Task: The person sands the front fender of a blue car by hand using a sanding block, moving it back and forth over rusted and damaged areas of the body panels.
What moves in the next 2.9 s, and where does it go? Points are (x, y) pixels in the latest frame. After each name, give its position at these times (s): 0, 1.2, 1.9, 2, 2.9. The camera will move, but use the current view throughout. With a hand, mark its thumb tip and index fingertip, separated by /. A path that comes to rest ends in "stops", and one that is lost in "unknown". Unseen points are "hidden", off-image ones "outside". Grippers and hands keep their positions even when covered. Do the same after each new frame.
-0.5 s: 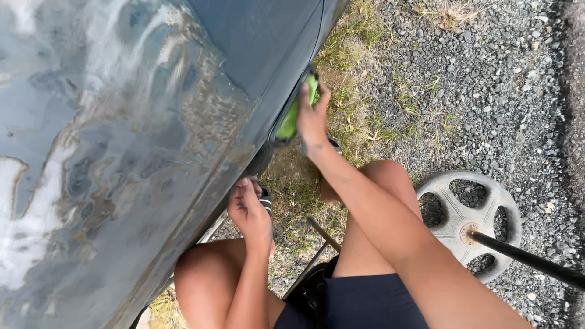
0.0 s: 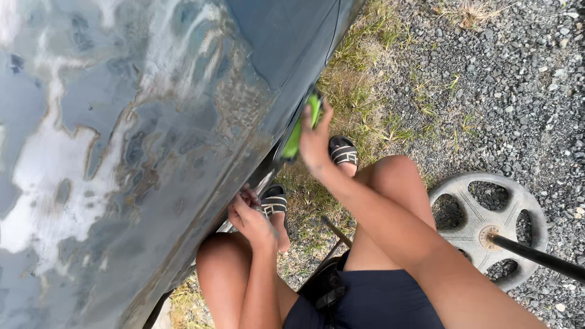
green sanding block: (301, 126) (294, 135) (299, 159) (290, 170) (301, 146)
left hand: (237, 193)/(248, 188) (246, 190)/(246, 190) (265, 182)/(257, 171) (264, 182)/(256, 171) (272, 176)/(268, 168)
right hand: (306, 109)/(317, 103) (300, 112)/(309, 110) (294, 140)/(314, 135) (279, 155)/(298, 145) (307, 131)/(321, 126)

